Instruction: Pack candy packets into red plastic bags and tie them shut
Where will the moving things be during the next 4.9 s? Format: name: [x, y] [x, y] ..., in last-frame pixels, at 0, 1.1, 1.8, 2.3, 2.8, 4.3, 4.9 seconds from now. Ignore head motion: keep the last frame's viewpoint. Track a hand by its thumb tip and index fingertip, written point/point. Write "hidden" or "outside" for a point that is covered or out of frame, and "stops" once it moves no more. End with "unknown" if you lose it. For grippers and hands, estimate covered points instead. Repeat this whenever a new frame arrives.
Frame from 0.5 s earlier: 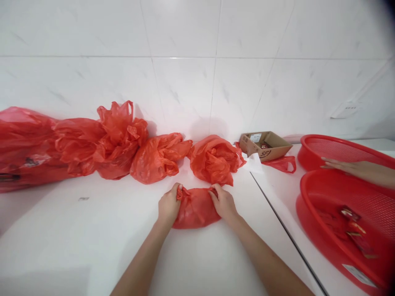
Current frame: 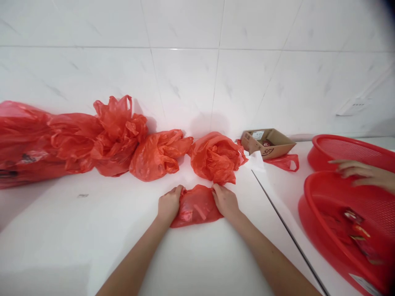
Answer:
red plastic bag: [196, 206] [196, 207] [205, 210] [127, 216] [83, 197] [75, 193] [75, 193]
red plastic bag: hidden hidden hidden [223, 173] [223, 171] [218, 203] [206, 190]
left hand: [179, 194]/[183, 192] [164, 195]/[165, 196] [199, 199]/[203, 195] [121, 205]/[121, 207] [112, 176]/[114, 176] [195, 246]/[212, 253] [201, 204]/[206, 196]
right hand: [215, 191]/[212, 190] [221, 189]/[222, 198] [224, 186]/[228, 197] [222, 188]/[224, 191] [228, 178]/[235, 171] [234, 169]/[235, 168] [215, 174]/[216, 175]

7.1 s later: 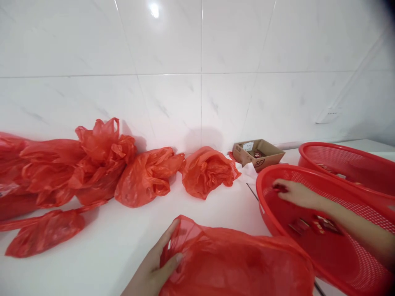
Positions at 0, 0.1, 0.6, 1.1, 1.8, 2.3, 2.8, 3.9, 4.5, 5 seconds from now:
red plastic bag: [235, 265] [237, 262] [220, 256] [227, 251] [228, 270] [222, 258] [222, 260] [223, 261] [215, 292] outside
red plastic colander basket: [327, 226] [327, 226] [327, 226] [327, 226] [327, 226] [327, 226] [327, 226] [327, 226] [367, 250] [346, 240]
bunch of red candy packets: [281, 189] [283, 186] [222, 239] [220, 249] [220, 249] hidden hidden hidden hidden hidden
bunch of red and gold candy packets: [316, 225] [316, 225] [316, 225] [300, 220] [237, 231] [211, 253] [211, 253] [211, 253] hidden hidden
left hand: [179, 247]/[176, 219] [183, 243]/[178, 216] [181, 251]/[177, 222] [181, 246]/[172, 217] [191, 251]/[177, 216] [183, 262]/[170, 224] [182, 268]/[169, 227] [170, 284]/[169, 290] unknown
right hand: [280, 187]/[274, 184] [275, 183]/[264, 175] [232, 239]/[213, 223] [291, 217]/[294, 213] [232, 228]/[226, 225] unknown

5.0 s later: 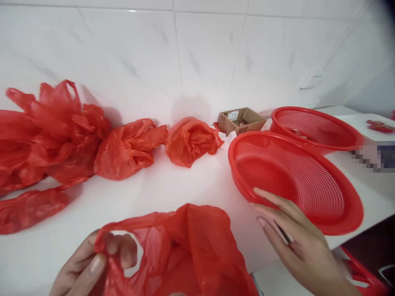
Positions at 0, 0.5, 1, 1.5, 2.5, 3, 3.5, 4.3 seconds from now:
red plastic bag: [182, 255] [181, 254] [170, 210] [146, 222] [172, 198] [166, 193] [174, 185] [174, 193]
left hand: [103, 246]/[112, 252] [54, 234]/[62, 200] [8, 169]/[41, 173] [177, 163]/[170, 169] [146, 163]/[157, 157] [140, 189]/[143, 197] [152, 175]/[156, 180] [155, 179]/[157, 181]
right hand: [263, 231]/[251, 209] [261, 184]/[256, 177] [248, 103]/[259, 124] [116, 134]/[133, 134] [160, 156]/[152, 150] [196, 150]/[197, 159] [185, 166]/[187, 168] [182, 177]/[183, 178]

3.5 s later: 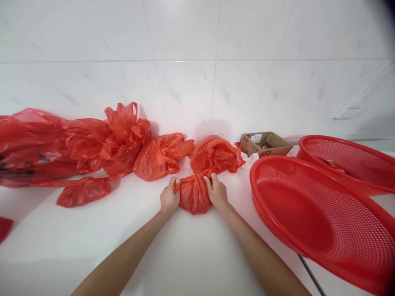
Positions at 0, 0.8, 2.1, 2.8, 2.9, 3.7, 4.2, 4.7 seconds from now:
red plastic bag: [195, 195] [193, 202] [193, 203] [186, 203] [176, 207] [182, 223] [105, 229] [68, 212]
left hand: [178, 181]/[179, 187] [179, 185]/[180, 188] [173, 187]/[175, 191] [164, 185]/[165, 190] [159, 184]/[161, 188] [183, 207]/[190, 208] [95, 219]/[103, 216] [65, 187]/[78, 179]
right hand: [207, 178]/[208, 181] [202, 189]/[203, 190] [208, 186]/[216, 197] [203, 191]/[216, 200] [191, 208]/[208, 217] [214, 201]/[225, 214] [214, 201]/[220, 215] [205, 210]/[215, 220]

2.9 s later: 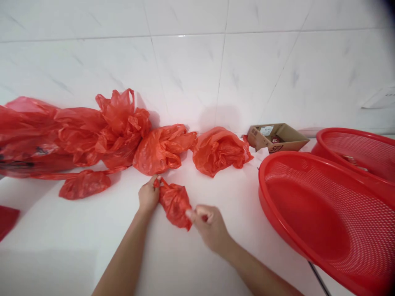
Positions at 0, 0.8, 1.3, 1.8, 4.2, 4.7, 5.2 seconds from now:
red plastic bag: [176, 205] [183, 229] [99, 229] [65, 208] [48, 227] stops
red plastic colander basket: [359, 155] [359, 155] [359, 155] [359, 155] hidden hidden [325, 236]
left hand: [159, 178]/[161, 183] [183, 205]/[191, 205] [89, 218]/[99, 213] [59, 182]/[74, 173] unknown
right hand: [192, 208]/[210, 218] [218, 200]/[229, 214] [217, 200]/[223, 215] [207, 209]/[217, 219] unknown

